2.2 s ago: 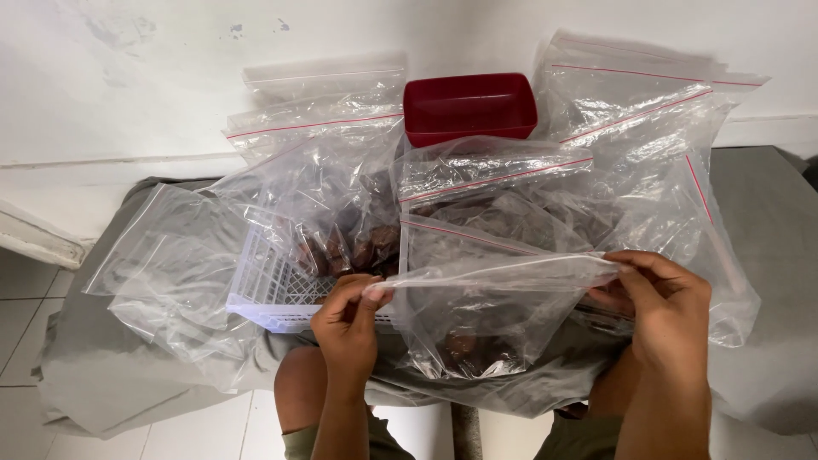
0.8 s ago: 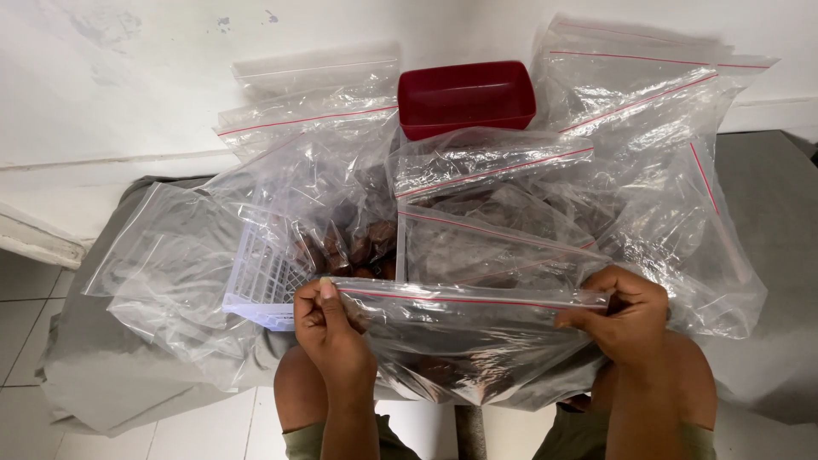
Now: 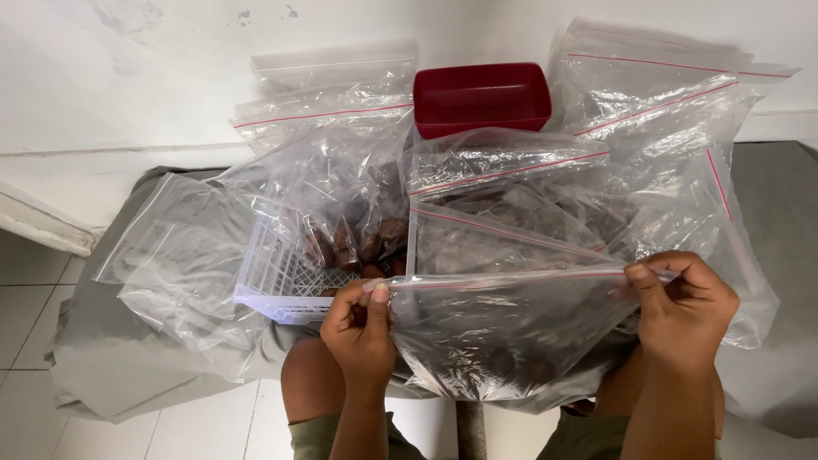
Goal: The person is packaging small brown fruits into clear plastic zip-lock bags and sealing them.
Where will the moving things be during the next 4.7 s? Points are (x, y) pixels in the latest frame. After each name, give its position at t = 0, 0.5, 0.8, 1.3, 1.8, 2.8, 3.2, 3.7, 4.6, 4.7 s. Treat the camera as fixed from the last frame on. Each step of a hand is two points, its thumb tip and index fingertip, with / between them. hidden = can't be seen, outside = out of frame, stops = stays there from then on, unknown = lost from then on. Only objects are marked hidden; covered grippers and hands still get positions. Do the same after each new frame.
clear zip-lock bag of brown fruits: (498, 330) (505, 286) (507, 286) (509, 294) (503, 310) (478, 355) stops
left hand: (380, 290)/(384, 292) (362, 262)/(363, 268) (400, 267)/(401, 268) (398, 265)/(398, 271) (409, 264)/(408, 275) (449, 294)/(450, 302) (451, 296)/(451, 305) (463, 310)/(450, 308) (447, 313)/(442, 318) (447, 312)/(443, 320)
right hand: (633, 260)/(644, 274) (643, 187)/(657, 205) (645, 186)/(658, 206) (630, 190)/(650, 209) (589, 223)/(605, 231) (463, 296)/(471, 299) (460, 301)/(469, 300) (468, 301)/(472, 309) (460, 312)/(466, 315) (470, 310)/(476, 311)

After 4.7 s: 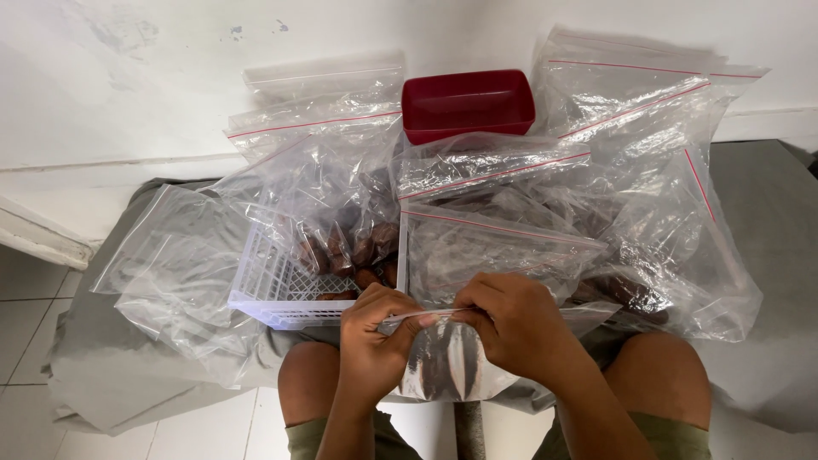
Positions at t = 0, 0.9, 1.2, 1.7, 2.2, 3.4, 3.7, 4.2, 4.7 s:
clear zip-lock bag of brown fruits: (463, 358) (467, 368) (466, 368) (470, 367) (464, 353) (496, 358) (499, 358) (497, 358) (488, 354)
left hand: (433, 312)/(430, 320) (438, 345)/(434, 343) (435, 330)/(426, 340) (447, 325)/(446, 336) (391, 312)/(406, 323) (498, 319)/(492, 306) (490, 317)/(488, 320) (488, 315)/(485, 322) (466, 309)/(465, 314)
right hand: (457, 309)/(463, 311) (469, 324)/(472, 335) (474, 330)/(479, 331) (473, 319)/(476, 329) (532, 316)/(537, 319) (515, 311)/(525, 318) (510, 313)/(522, 321) (504, 317)/(503, 321) (513, 306)/(513, 313)

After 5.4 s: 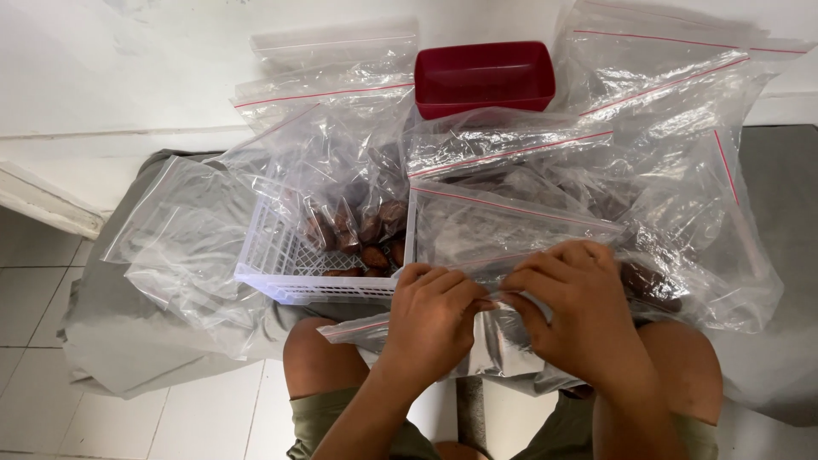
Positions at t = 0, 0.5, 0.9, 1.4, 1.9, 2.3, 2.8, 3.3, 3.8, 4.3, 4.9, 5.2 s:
clear zip-lock bag of brown fruits: (492, 339) (491, 339) (494, 345) (490, 339) (488, 340) (491, 343) (485, 344) (483, 342) (482, 337) (488, 326) (430, 316) (422, 310)
left hand: (489, 292)/(482, 304) (478, 298)/(473, 307) (477, 300)/(478, 307) (455, 295)/(468, 302) (452, 293)/(462, 303) (470, 294)/(476, 302) (460, 294)/(461, 309) (437, 302)/(442, 315) (417, 303)/(412, 307) (405, 281)/(404, 284) (320, 267)/(318, 276) (272, 268)/(273, 276)
right hand: (509, 291)/(508, 293) (513, 287)/(521, 299) (507, 295)/(504, 306) (510, 291)/(508, 296) (511, 289)/(516, 299) (510, 290)/(505, 304) (492, 299)/(493, 306) (511, 296)/(502, 305) (512, 291)/(509, 302) (513, 283)/(515, 286) (551, 275)/(554, 280) (542, 274)/(555, 251)

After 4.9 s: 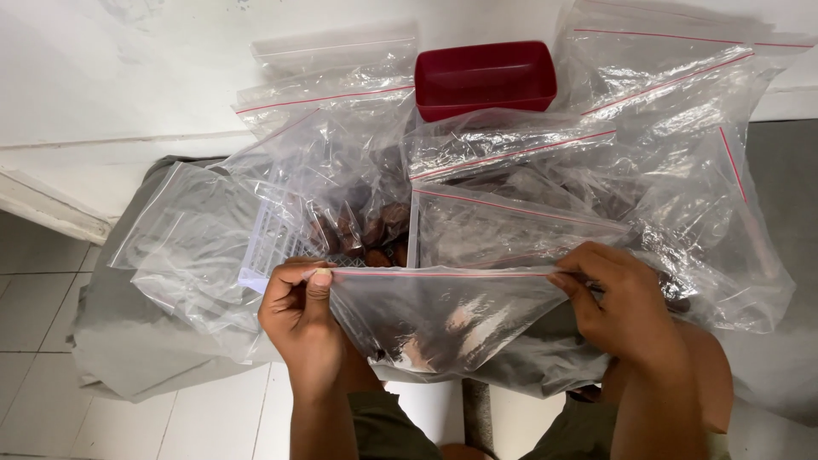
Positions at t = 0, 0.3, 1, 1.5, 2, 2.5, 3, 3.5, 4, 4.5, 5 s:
clear zip-lock bag of brown fruits: (435, 317) (427, 310) (468, 307) (502, 273) (514, 251) (516, 251) (511, 238) (492, 240) (511, 228) (513, 231) (612, 162)
left hand: (323, 269)/(321, 279) (275, 271)/(276, 279) (387, 317)/(330, 303) (432, 312)/(441, 322) (426, 291)/(426, 311) (427, 290)/(434, 295) (426, 291)/(434, 295) (404, 281)/(420, 289) (401, 274)/(407, 293) (393, 267)/(397, 258) (493, 144)/(496, 134)
right hand: (556, 273)/(559, 278) (547, 272)/(559, 248) (547, 259)/(528, 268) (601, 236)/(580, 252) (613, 227)/(606, 233) (595, 238)/(599, 247) (578, 284)/(581, 296) (586, 266)/(580, 275) (619, 247)/(617, 247) (623, 247)/(628, 253) (776, 111)/(784, 117)

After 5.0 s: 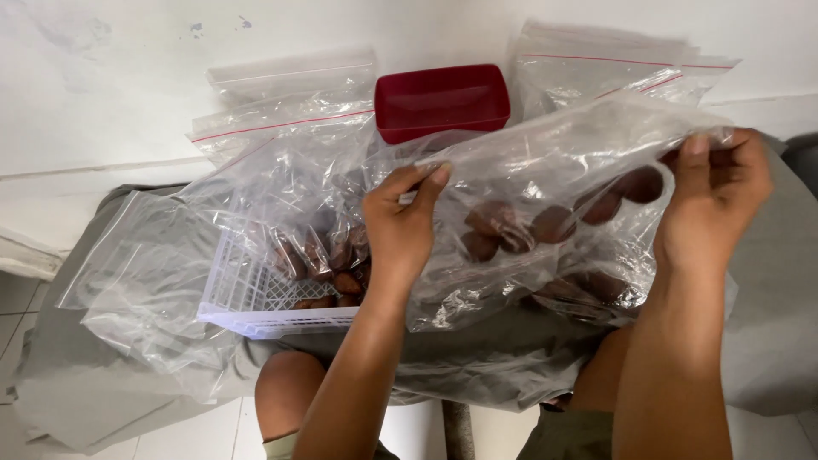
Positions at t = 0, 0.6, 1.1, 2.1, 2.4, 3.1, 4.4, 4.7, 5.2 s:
clear zip-lock bag of brown fruits: (562, 185) (566, 152) (559, 155) stops
small brown fruit: hidden hidden hidden hidden hidden hidden (277, 245) (284, 243) (287, 229)
left hand: (446, 175)/(449, 164) (507, 198)/(486, 176) (500, 221)/(464, 198) (316, 290)/(309, 305) (301, 302)/(299, 315) (307, 318)/(313, 309) (275, 242)/(282, 237) (287, 249)/(290, 239) (295, 240)/(290, 228)
right hand: (701, 136)/(708, 141) (615, 180)/(659, 153) (556, 206)/(579, 189) (343, 293)/(350, 291) (350, 311)/(347, 276) (349, 317)/(351, 271) (288, 262)/(292, 245) (300, 245)/(300, 236) (301, 230)/(296, 217)

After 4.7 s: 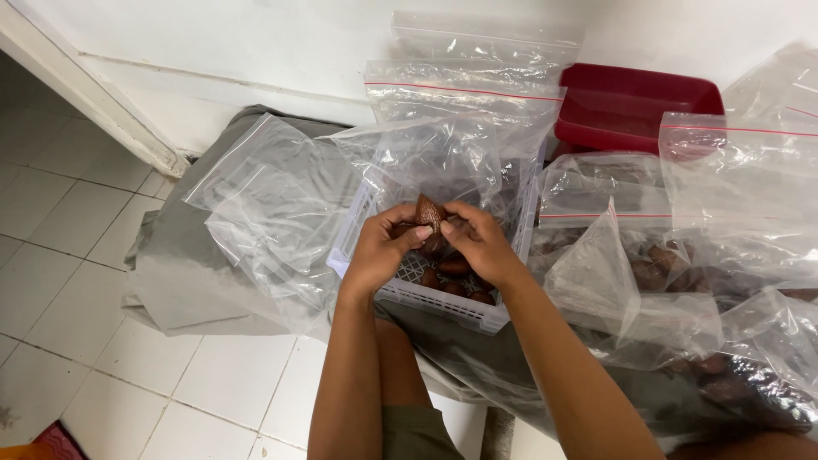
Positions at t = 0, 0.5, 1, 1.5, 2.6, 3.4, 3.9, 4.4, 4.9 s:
small brown fruit: (429, 216) (440, 203) (586, 125) (580, 114) (590, 102) stops
small brown fruit: hidden hidden hidden hidden hidden hidden (444, 254) (448, 207) (446, 203)
left hand: (433, 223)/(434, 212) (447, 217)/(440, 202) (573, 156)/(567, 136) (573, 122)/(583, 103) (432, 248)/(432, 251) (430, 289)/(427, 286) (443, 237)/(435, 252) (451, 201)/(445, 197) (442, 200)/(447, 195)
right hand: (441, 222)/(438, 211) (452, 207)/(445, 191) (592, 139)/(616, 116) (587, 115)/(594, 102) (473, 190)/(477, 190) (464, 298)/(460, 266) (448, 280)/(452, 253) (434, 230)/(451, 197) (448, 210)/(449, 193)

